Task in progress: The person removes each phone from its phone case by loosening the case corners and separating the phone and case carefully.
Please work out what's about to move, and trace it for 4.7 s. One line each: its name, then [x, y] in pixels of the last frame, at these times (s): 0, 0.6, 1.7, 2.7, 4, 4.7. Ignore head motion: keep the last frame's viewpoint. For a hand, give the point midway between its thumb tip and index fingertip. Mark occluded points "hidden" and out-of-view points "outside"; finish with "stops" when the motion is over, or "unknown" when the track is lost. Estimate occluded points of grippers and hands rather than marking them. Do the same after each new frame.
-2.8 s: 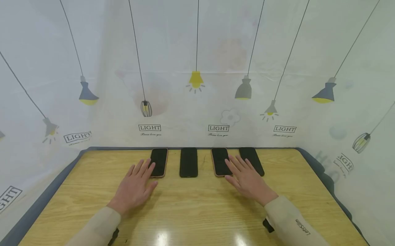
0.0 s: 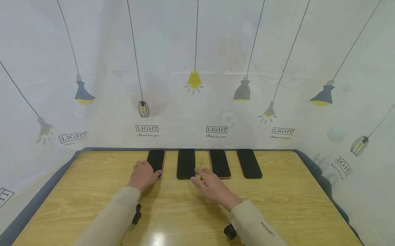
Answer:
black-screen phone with silver edge: [156, 163] [155, 163] [158, 165] [174, 175] [190, 178] [191, 181]
pink phone case: [156, 164] [155, 164] [158, 165] [174, 176] [190, 179] [191, 182]
left hand: [155, 166] [155, 168] [156, 168] [169, 179] [185, 184] [187, 186]
right hand: [194, 171] [190, 172] [191, 170] [195, 168] [202, 161] [202, 159]

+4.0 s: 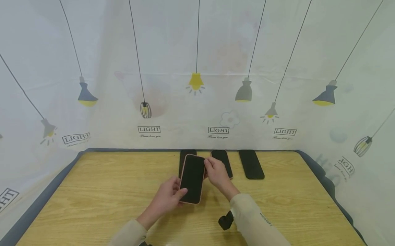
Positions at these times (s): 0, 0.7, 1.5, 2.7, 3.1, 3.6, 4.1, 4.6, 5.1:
black-screen phone with silver edge: [192, 179] [193, 182] [193, 183] [190, 184] [189, 184] [188, 184] [187, 182] [183, 177] [180, 172]
pink phone case: [192, 180] [193, 182] [193, 183] [190, 185] [189, 185] [188, 185] [187, 182] [183, 177] [180, 173]
left hand: [187, 185] [189, 187] [188, 188] [186, 188] [184, 188] [184, 188] [182, 186] [178, 183] [176, 178]
right hand: [204, 162] [203, 160] [204, 160] [201, 162] [200, 163] [198, 164] [196, 161] [192, 166] [190, 172]

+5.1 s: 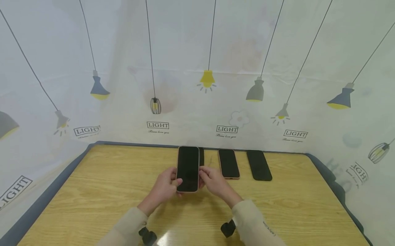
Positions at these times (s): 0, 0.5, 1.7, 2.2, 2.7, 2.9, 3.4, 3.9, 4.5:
right hand: [197, 170] [195, 179] [195, 181] [193, 182] [193, 182] [193, 182] [195, 184] [193, 185] [192, 186]

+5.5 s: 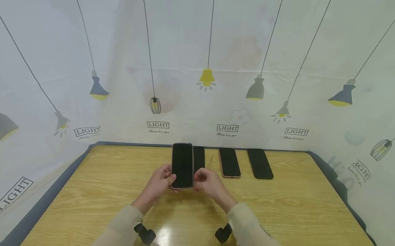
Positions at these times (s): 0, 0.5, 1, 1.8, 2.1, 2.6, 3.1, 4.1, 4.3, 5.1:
black-screen phone with silver edge: [182, 166] [183, 167] [183, 167] [182, 168] [182, 168] [187, 167] [187, 176] [178, 192] [176, 195] [172, 200]
pink phone case: [183, 167] [183, 167] [182, 168] [180, 168] [178, 169] [170, 169] [162, 166] [158, 157] stops
left hand: [178, 171] [179, 172] [180, 172] [178, 173] [177, 173] [168, 172] [159, 170] [156, 162] [156, 161] [157, 159]
right hand: [195, 180] [193, 180] [191, 180] [190, 178] [191, 178] [195, 178] [196, 185] [185, 200] [183, 203] [181, 213]

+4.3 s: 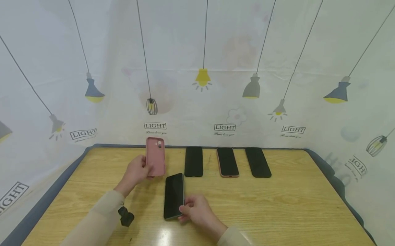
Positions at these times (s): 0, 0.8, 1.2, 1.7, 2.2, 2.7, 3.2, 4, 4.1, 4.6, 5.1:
black-screen phone with silver edge: [174, 196] [169, 202] [168, 202] [175, 204] stops
pink phone case: [156, 157] [156, 156] [156, 156] [157, 156] [159, 157] [163, 159] [166, 160] stops
left hand: [154, 162] [154, 160] [154, 160] [156, 160] [157, 160] [160, 162] [161, 162] [160, 162] [161, 160] [178, 156] [191, 161]
right hand: [182, 204] [179, 214] [180, 214] [184, 209] [187, 204] [191, 200] [193, 199] [196, 197] [197, 197] [201, 188] [205, 183]

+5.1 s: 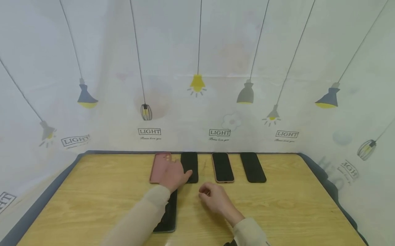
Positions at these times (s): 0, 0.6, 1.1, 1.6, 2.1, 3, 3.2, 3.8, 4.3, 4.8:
phone in black case: [189, 167] [189, 167] [190, 167] [190, 168] [188, 170] [192, 178] [192, 181] [194, 183] stops
left hand: [186, 167] [190, 168] [192, 172] [186, 166] [186, 172] [186, 182] [187, 184] [189, 187] stops
right hand: [200, 190] [205, 186] [207, 185] [207, 184] [208, 182] [208, 166] [208, 165] [207, 167] [209, 171] [210, 172]

